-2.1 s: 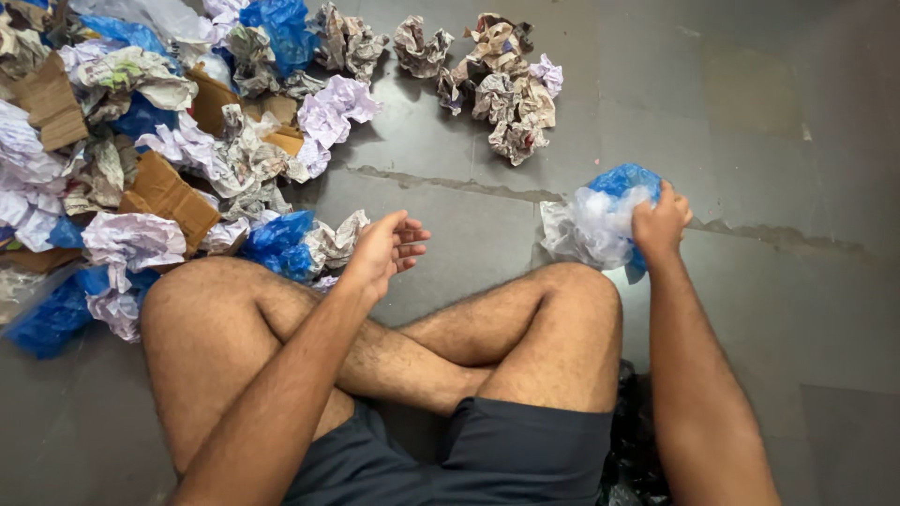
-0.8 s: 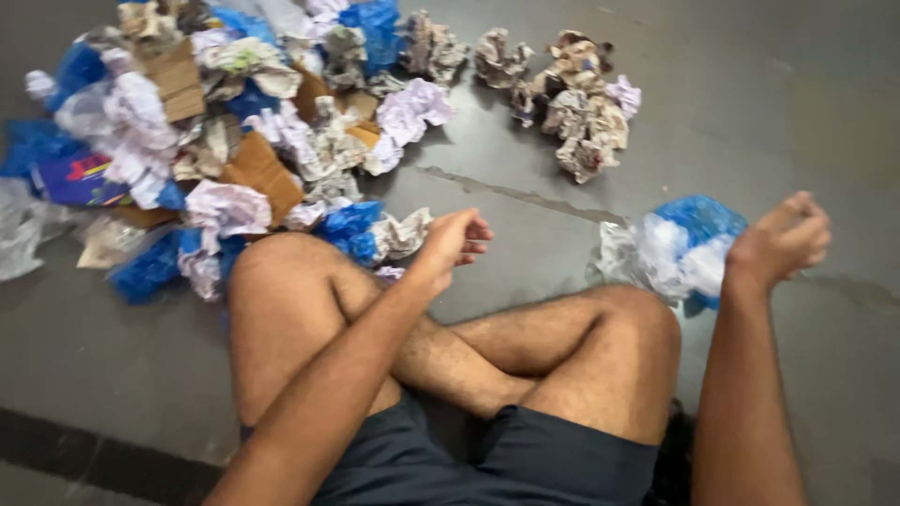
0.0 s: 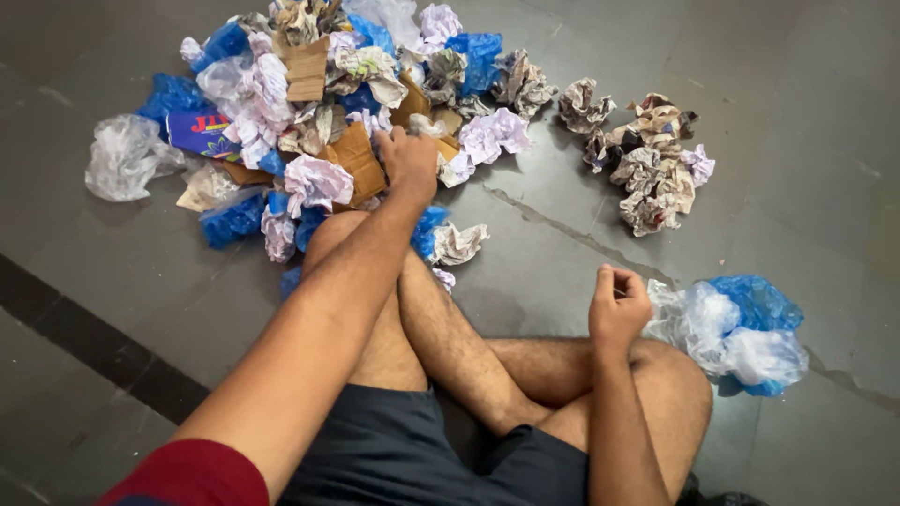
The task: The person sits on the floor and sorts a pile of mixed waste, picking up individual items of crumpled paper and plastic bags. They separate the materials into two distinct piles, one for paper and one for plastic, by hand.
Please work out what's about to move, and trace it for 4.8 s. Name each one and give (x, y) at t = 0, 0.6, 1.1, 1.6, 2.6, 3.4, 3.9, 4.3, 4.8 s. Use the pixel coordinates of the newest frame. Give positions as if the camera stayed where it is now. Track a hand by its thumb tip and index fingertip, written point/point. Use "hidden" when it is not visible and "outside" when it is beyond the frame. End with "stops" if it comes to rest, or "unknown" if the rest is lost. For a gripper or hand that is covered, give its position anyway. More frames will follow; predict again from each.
crumpled newspaper piece: (422, 136) (481, 124) (540, 252) (588, 272) (599, 260) (644, 292) (527, 233) (579, 276) (718, 124)
left hand: (420, 156)/(422, 152) (447, 122)/(457, 98) (504, 218)/(509, 198) (535, 254)/(536, 253) (534, 249)/(545, 246) (530, 222)/(532, 214) (526, 211)/(536, 223) (563, 256)/(554, 218) (530, 227)/(535, 236)
right hand: (607, 268)/(607, 273) (596, 263)/(583, 269) (572, 262)/(565, 269) (639, 270)/(624, 282) (659, 278)/(671, 271) (602, 279)/(603, 259) (623, 269)/(616, 241) (613, 241)/(581, 261) (702, 119)/(733, 129)

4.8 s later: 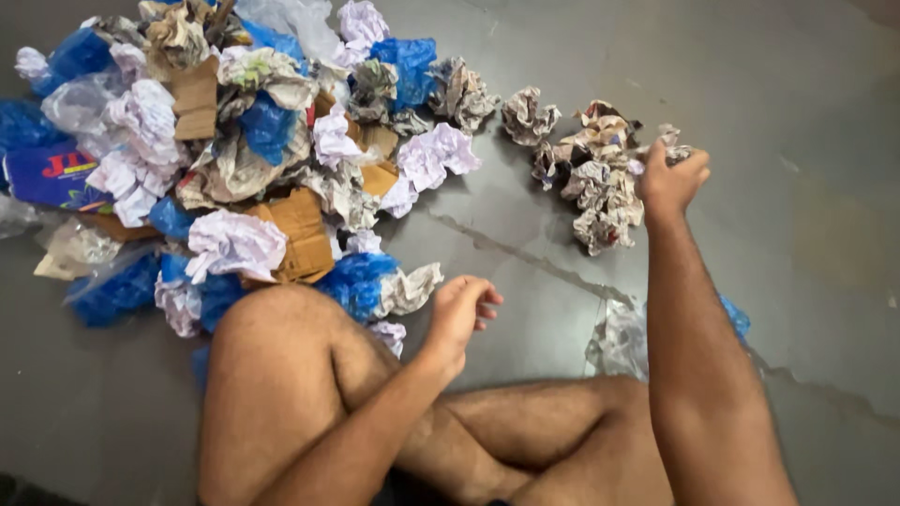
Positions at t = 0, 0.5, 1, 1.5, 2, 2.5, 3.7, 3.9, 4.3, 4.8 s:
crumpled newspaper piece: (669, 146) (617, 180) stops
crumpled newspaper piece: (463, 96) (463, 96) (463, 96) (464, 91) (501, 72) (496, 227) (533, 395) (510, 354) (525, 318) (520, 346)
left hand: (482, 285)/(489, 295) (492, 283)/(498, 293) (492, 285)/(498, 295) (466, 274)/(472, 286) (456, 256)/(463, 266) (470, 251)/(453, 234) (526, 387)/(526, 362) (505, 317)/(499, 303) (485, 273)/(455, 304) (530, 343)/(541, 332)
right hand: (656, 144)/(686, 153) (594, 182)/(667, 140) (615, 154)/(629, 152) (442, 113)/(456, 106) (494, 98)/(507, 92) (521, 203)/(530, 189) (547, 381)/(558, 334) (561, 343)/(602, 309) (557, 315)/(544, 326) (517, 343)/(533, 311)

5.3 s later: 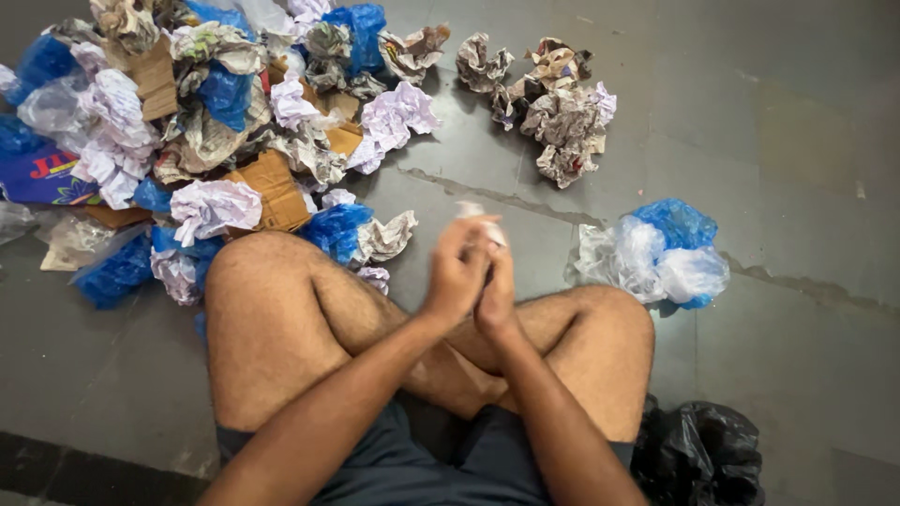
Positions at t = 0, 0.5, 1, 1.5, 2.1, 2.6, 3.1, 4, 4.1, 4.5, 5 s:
crumpled newspaper piece: (481, 231) (503, 270) (457, 258) (516, 213) (535, 103) (517, 134) stops
crumpled newspaper with orange print: (411, 53) (411, 53) (411, 53) (411, 53) (411, 53) (411, 53) (404, 61) (363, 54) (366, 50) (408, 97) (475, 271)
blue plastic bag: (356, 35) (356, 35) (356, 35) (356, 35) (356, 35) (356, 35) (356, 35) (320, 18) (316, 18) (383, 58) (383, 58)
left hand: (486, 231)/(491, 220) (501, 258)/(495, 235) (447, 227)/(468, 251) (414, 200)/(431, 200) (459, 211)/(469, 228) (464, 210)/(471, 226) (423, 200)/(435, 213) (389, 186)/(399, 201) (387, 187)/(395, 199) (390, 160)/(360, 162) (478, 264)/(478, 248)
right hand: (496, 244)/(476, 229) (513, 235)/(477, 245) (446, 258)/(458, 235) (524, 190)/(511, 205) (519, 125)/(516, 94) (473, 146)/(477, 112) (387, 79)/(388, 58) (354, 64)/(350, 41) (360, 55)/(354, 34) (417, 97)/(410, 51) (485, 277)/(506, 243)

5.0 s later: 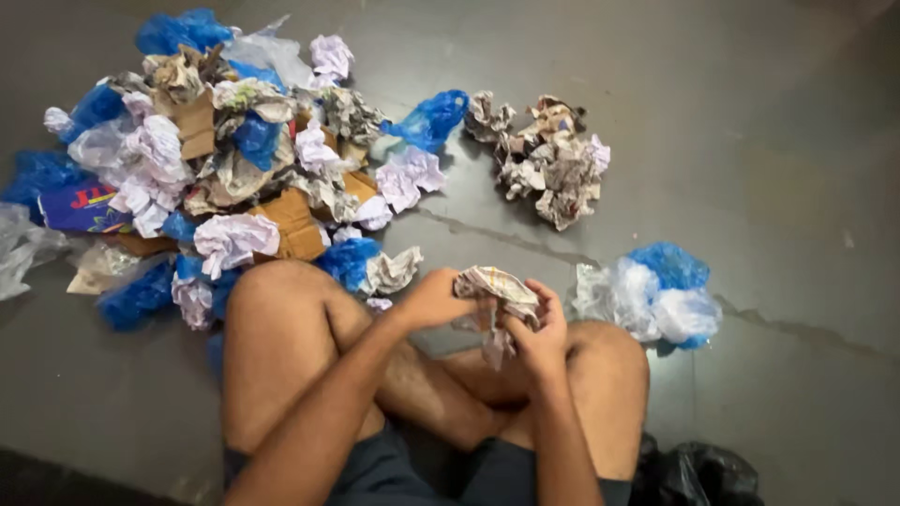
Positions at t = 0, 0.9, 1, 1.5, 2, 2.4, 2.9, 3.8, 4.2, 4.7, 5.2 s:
crumpled newspaper with orange print: (496, 299) (552, 256) (553, 251) (552, 259) (567, 233) (556, 247) (530, 265) (501, 227) (518, 283) (442, 265) (569, 297)
blue plastic bag: (430, 121) (430, 121) (430, 121) (484, 105) (186, 66) (161, 268) (162, 385) stops
left hand: (500, 293)/(501, 278) (486, 181)/(483, 179) (492, 165)/(480, 158) (483, 106)/(462, 94) (117, 69)/(91, 64) (200, 315)/(192, 309) (176, 330)/(150, 325) (472, 244)/(478, 257) (442, 222)/(435, 247) (431, 242)/(435, 226) (492, 256)/(475, 226)
right hand: (507, 306)/(527, 274) (580, 276)/(579, 268) (582, 280)/(582, 272) (580, 288)/(579, 279) (588, 272)/(586, 273) (580, 279)/(577, 277) (554, 286)/(556, 269) (568, 264)/(597, 263) (552, 264)/(552, 260) (532, 276)/(557, 244) (591, 263)/(573, 279)

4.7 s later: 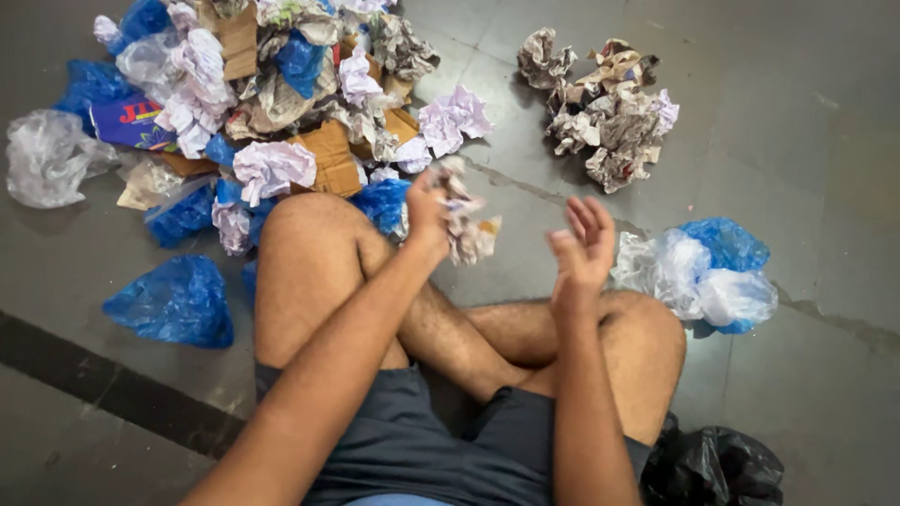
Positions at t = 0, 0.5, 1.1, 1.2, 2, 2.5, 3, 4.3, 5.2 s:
crumpled newspaper with orange print: (461, 215) (588, 259) (523, 247) (521, 241) (541, 256) (549, 248) (644, 100) (606, 106) (606, 106)
crumpled lavender-white paper sheet: (454, 119) (454, 119) (454, 119) (454, 119) (454, 119) (454, 119) (454, 119) (452, 116) (548, 182)
left hand: (452, 191)/(459, 175) (515, 208)/(500, 178) (523, 230)/(529, 213) (525, 228)/(535, 205) (527, 248)/(515, 208) (495, 212)/(521, 230) (488, 219)/(493, 230) (459, 171)/(456, 164) (508, 189)/(508, 178)
right hand: (554, 231)/(583, 202) (617, 228)/(595, 242) (527, 223)/(524, 211) (530, 221)/(521, 215) (559, 230)/(537, 223) (557, 224)/(538, 244) (624, 111)/(666, 107) (538, 245)/(537, 255) (552, 230)/(555, 213)

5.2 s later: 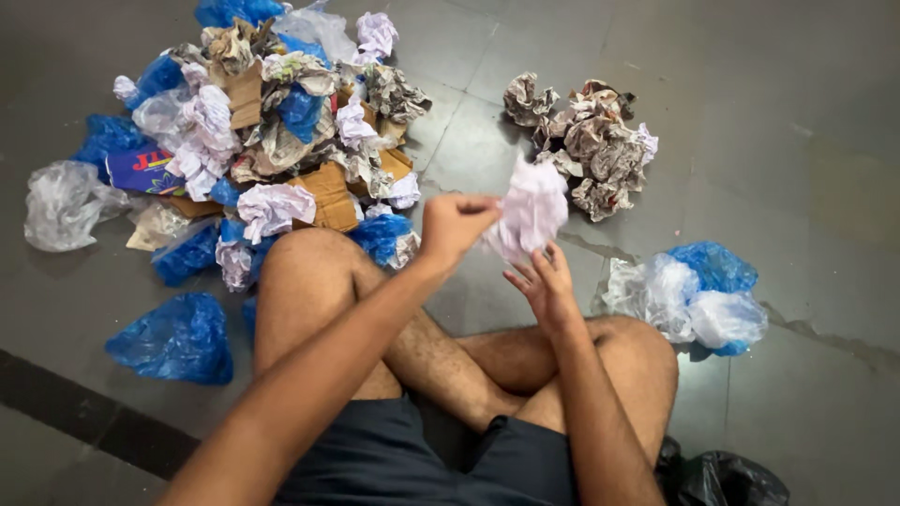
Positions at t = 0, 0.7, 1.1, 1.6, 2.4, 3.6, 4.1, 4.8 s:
crumpled lavender-white paper sheet: (530, 209) (518, 272) (502, 255) (484, 293) (525, 240) (504, 297) (571, 296) (508, 282)
left hand: (494, 217)/(493, 207) (506, 254)/(502, 256) (460, 212)/(453, 212) (485, 228)/(484, 219) (462, 214)/(456, 218) (506, 283)/(515, 266) (512, 253)/(519, 219) (518, 272)/(516, 250)
right hand: (539, 256)/(542, 239) (550, 260)/(524, 247) (549, 249)/(565, 246) (537, 282)/(529, 256) (587, 237)/(592, 249) (499, 283)/(512, 234) (589, 265)/(589, 267) (505, 266)/(505, 243)

